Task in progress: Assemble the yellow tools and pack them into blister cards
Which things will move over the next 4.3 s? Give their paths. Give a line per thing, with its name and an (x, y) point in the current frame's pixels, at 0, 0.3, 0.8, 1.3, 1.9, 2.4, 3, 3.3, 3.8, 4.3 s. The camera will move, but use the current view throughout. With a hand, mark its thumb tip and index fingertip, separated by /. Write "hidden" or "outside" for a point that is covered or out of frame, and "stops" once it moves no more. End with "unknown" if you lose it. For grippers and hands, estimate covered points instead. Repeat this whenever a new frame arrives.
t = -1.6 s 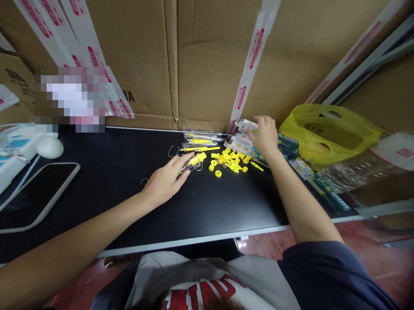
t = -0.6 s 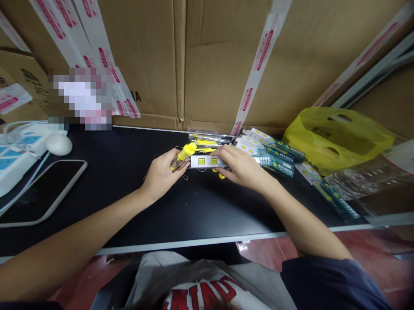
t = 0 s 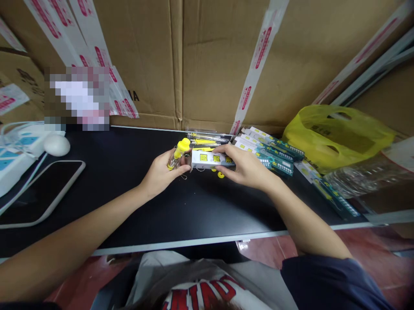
long white and teal package box: (232, 159) (231, 167) (227, 176) (233, 177) (250, 177) (245, 178) (241, 183) (246, 177) (257, 169) (254, 171)
yellow and clear syringe-like tool: (176, 158) (179, 162) (184, 169) (187, 178) (179, 177) (178, 186) (185, 179) (188, 175) (204, 154) (206, 160)
left hand: (191, 166)/(187, 157) (195, 170)/(191, 158) (199, 177)/(193, 169) (202, 184)/(196, 179) (190, 179)/(188, 177) (188, 186)/(186, 186) (191, 195)/(204, 167) (189, 179)/(195, 160) (180, 154)/(178, 145) (186, 162)/(186, 153)
right hand: (218, 168)/(214, 155) (213, 175)/(208, 157) (201, 181)/(206, 169) (206, 184)/(214, 173) (215, 182)/(216, 171) (209, 187)/(209, 180) (200, 191)/(201, 188) (207, 181)/(206, 174) (219, 166)/(220, 157) (216, 169)/(217, 158)

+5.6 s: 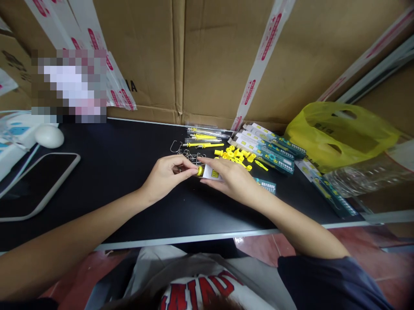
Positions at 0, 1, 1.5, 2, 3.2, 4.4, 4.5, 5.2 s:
long white and teal package box: (238, 180) (234, 182) (234, 181) (223, 173) (223, 169) (222, 171) (222, 171) (222, 177)
left hand: (197, 171)/(196, 172) (199, 177)/(198, 178) (198, 174)/(195, 177) (189, 163)/(188, 167) (187, 164)/(188, 158) (188, 156)/(179, 163) (188, 157)/(179, 163) (194, 169)/(178, 170)
right hand: (203, 182)/(198, 161) (199, 185)/(194, 162) (199, 184)/(204, 168) (202, 178)/(206, 163) (206, 173)/(208, 164) (204, 176)/(206, 164) (203, 176)/(205, 164) (198, 181)/(203, 169)

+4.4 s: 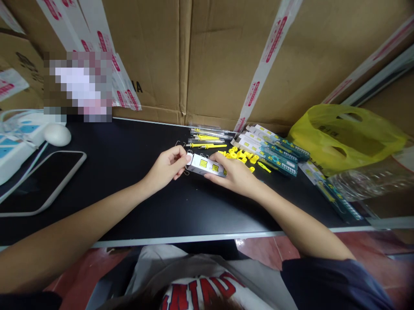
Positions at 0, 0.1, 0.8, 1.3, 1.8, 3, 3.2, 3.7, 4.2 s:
long white and teal package box: (225, 171) (225, 172) (225, 178) (217, 177) (246, 127) (206, 127) stops
left hand: (192, 156)/(182, 163) (192, 157)/(183, 163) (198, 169)/(182, 170) (192, 162)/(176, 164) (215, 134)/(212, 125) (212, 144)/(207, 130) (207, 140)/(206, 132) (192, 156)/(193, 155) (188, 151)/(189, 149)
right hand: (207, 176)/(209, 164) (206, 176)/(208, 164) (201, 181)/(206, 169) (233, 190)/(241, 181) (256, 149)/(264, 141) (215, 129)/(214, 124) (213, 126)/(212, 124) (228, 152)/(225, 153) (220, 160)/(220, 160)

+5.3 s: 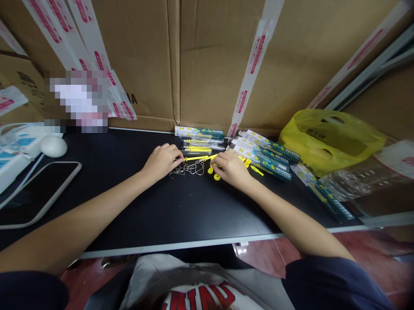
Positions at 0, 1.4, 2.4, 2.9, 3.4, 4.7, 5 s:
thin yellow plastic stick: hidden (199, 160) (201, 168) (202, 169) (203, 166) (205, 167) (200, 170)
left hand: (183, 159)/(181, 159) (189, 162)/(191, 161) (193, 169)/(196, 166) (194, 170)/(196, 168) (194, 167)/(195, 167) (195, 168)/(196, 169) (198, 176)/(200, 162)
right hand: (213, 165)/(212, 165) (215, 172)/(216, 168) (218, 173)/(216, 168) (211, 173)/(213, 168) (211, 171)/(213, 166) (209, 171)/(211, 168) (206, 173)/(209, 173)

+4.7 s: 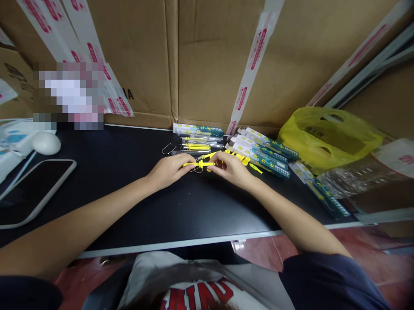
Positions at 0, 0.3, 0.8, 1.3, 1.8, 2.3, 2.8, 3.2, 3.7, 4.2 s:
thin yellow plastic stick: (204, 164) (199, 168) (199, 169) (193, 164) (193, 166) (192, 166) (190, 161) (187, 161) (187, 165) (190, 169)
left hand: (194, 166)/(195, 167) (197, 174)/(199, 160) (193, 172)/(203, 166) (191, 165)/(195, 162) (191, 167)/(194, 164) (191, 167)/(195, 164) (189, 162)/(192, 158) (186, 165)/(187, 162) (185, 168)/(185, 169) (188, 171)/(187, 171)
right hand: (208, 169)/(210, 166) (205, 170)/(208, 171) (204, 172)/(207, 173) (221, 154)/(220, 155) (226, 160)/(225, 161) (230, 164)/(229, 165) (201, 174)/(201, 169) (202, 171)/(203, 169) stops

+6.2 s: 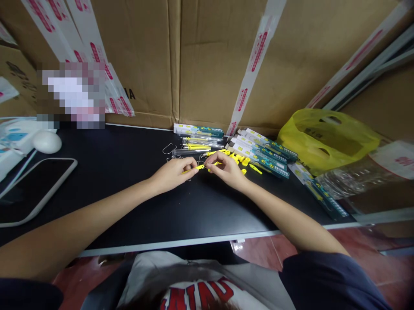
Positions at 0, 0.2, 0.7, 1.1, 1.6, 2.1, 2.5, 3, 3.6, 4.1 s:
small bent wire hook: (207, 165) (207, 165) (205, 170) (205, 171) (205, 169) (205, 171) (204, 172) (203, 172) (206, 172) (205, 176)
left hand: (197, 171)/(195, 173) (197, 171)/(195, 174) (199, 174)/(195, 177) (200, 174)/(196, 179) (200, 173)/(200, 178) (199, 174)/(200, 180) (196, 176)/(200, 180) (197, 176)/(198, 183) (199, 178)/(201, 182) (196, 177)/(198, 185)
right hand: (206, 166)/(209, 166) (206, 167)/(210, 168) (204, 170)/(209, 172) (205, 170)/(210, 170) (205, 171)/(211, 172) (207, 171)/(214, 175) (206, 171)/(213, 176) (204, 171)/(210, 176) (206, 173)/(210, 174) (208, 174)/(212, 177)

